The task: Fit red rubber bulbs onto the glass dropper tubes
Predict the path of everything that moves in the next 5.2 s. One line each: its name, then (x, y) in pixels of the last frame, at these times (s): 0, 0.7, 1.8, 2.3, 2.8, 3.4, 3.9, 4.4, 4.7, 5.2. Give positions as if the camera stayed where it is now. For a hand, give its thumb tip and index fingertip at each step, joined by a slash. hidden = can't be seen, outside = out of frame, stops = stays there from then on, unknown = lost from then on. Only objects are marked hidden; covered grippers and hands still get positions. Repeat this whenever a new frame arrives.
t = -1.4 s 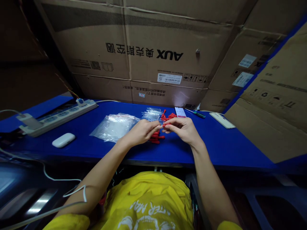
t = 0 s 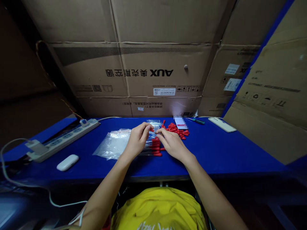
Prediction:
red rubber bulb: hidden (153, 132) (151, 130) (149, 129) (146, 128) (149, 127) (151, 126) (157, 137) (159, 138) hidden
clear glass dropper tube: (154, 132) (158, 133) (157, 135) (154, 135) (153, 135) (154, 135) (155, 133) (150, 138) hidden hidden
left hand: (151, 126)/(153, 130) (154, 133)/(156, 132) (147, 122)/(153, 125) (147, 123)/(150, 129) (149, 126)/(152, 133) (149, 126)/(159, 132) (151, 123)/(156, 126) (154, 137)/(156, 137) (156, 140)/(160, 140) (153, 131)/(154, 129)
right hand: (157, 135)/(156, 135) (159, 135)/(159, 141) (156, 132)/(159, 142) (152, 134)/(155, 144) (151, 135)/(146, 141) (155, 133)/(158, 143) (155, 133)/(153, 141) (165, 133)/(163, 136) (177, 132)/(174, 131) (168, 141)/(167, 138)

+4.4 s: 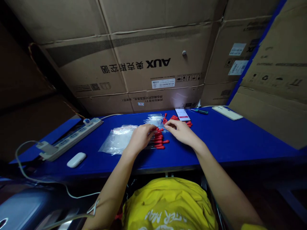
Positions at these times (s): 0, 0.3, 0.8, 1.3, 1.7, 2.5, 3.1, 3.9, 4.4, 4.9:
red rubber bulb: hidden hidden hidden hidden hidden (184, 126) (168, 123) (167, 125) (165, 126) (166, 127)
left hand: (155, 130)/(158, 130) (157, 134)/(161, 134) (154, 125)/(155, 123) (154, 132)/(155, 131) (160, 129)/(164, 127) (158, 127)/(159, 125) (159, 127)/(160, 127) (158, 127)/(161, 126) (158, 128)/(162, 127) (159, 130)/(162, 131)
right hand: (166, 126)/(164, 129) (178, 124)/(176, 124) (170, 133)/(169, 131) (176, 127)/(174, 126) (163, 124)/(163, 125) (184, 130)/(184, 128) (165, 124)/(166, 125) (161, 125)/(164, 125) (160, 126)/(163, 127) (159, 129)/(162, 127)

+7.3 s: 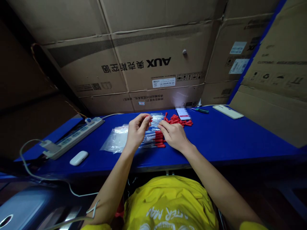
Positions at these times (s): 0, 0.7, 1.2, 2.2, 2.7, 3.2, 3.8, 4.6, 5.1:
left hand: (152, 116)/(152, 120) (152, 117)/(153, 120) (151, 116)/(153, 118) (153, 119)/(152, 121) (154, 119)/(154, 121) (145, 113)/(151, 115) (148, 114)/(150, 119) (150, 116)/(153, 120) (148, 116)/(151, 121)

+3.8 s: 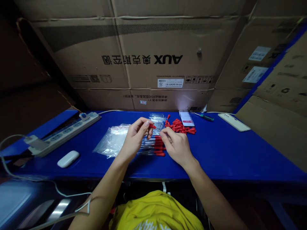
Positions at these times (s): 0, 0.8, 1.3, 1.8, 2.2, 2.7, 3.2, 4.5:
clear glass dropper tube: (159, 130) (159, 131) (157, 133) (156, 132) (156, 132) (154, 138) (155, 135) (159, 131)
left hand: (151, 121)/(153, 125) (154, 124)/(156, 127) (151, 124)/(153, 127) (151, 124)/(154, 125) (151, 126)/(155, 127) (153, 132)/(156, 133) (148, 124)/(156, 125) (149, 121)/(158, 123)
right hand: (161, 133)/(161, 137) (162, 133)/(159, 137) (160, 135)/(157, 139) (159, 135)/(156, 139) (159, 136)/(156, 141) (156, 137)/(157, 147) (157, 136)/(156, 145) (162, 133)/(161, 136)

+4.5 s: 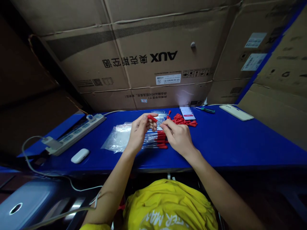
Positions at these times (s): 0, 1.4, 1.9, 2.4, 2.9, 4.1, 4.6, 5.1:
red rubber bulb: (152, 118) (155, 120) (152, 119) (152, 120) (151, 121) (149, 120) (158, 128) (162, 130)
clear glass dropper tube: (159, 124) (160, 125) (160, 125) (159, 126) (157, 127) (157, 124) (164, 129) (167, 130)
left hand: (148, 114)/(157, 116) (153, 116)/(157, 121) (151, 116)/(156, 116) (152, 119)/(155, 120) (151, 121)/(156, 123) (155, 119)/(152, 122) (159, 131)/(159, 133) (160, 133)/(161, 136)
right hand: (162, 125)/(162, 130) (162, 126)/(161, 133) (161, 125)/(163, 135) (161, 125)/(162, 136) (159, 126)/(161, 137) (160, 128)/(162, 136) (167, 129)/(167, 136) (168, 132)/(167, 138)

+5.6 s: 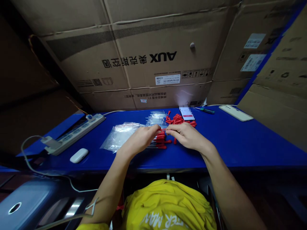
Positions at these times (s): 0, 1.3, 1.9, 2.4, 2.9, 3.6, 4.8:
left hand: (158, 133)/(159, 136) (162, 134)/(160, 136) (160, 132)/(159, 135) (159, 129)/(161, 127) (158, 128)/(158, 124) stops
right hand: (166, 132)/(167, 138) (165, 133)/(168, 140) (163, 132)/(168, 140) (166, 129)/(168, 135) (168, 126)/(169, 133) (167, 127)/(167, 132) (166, 129)/(167, 134)

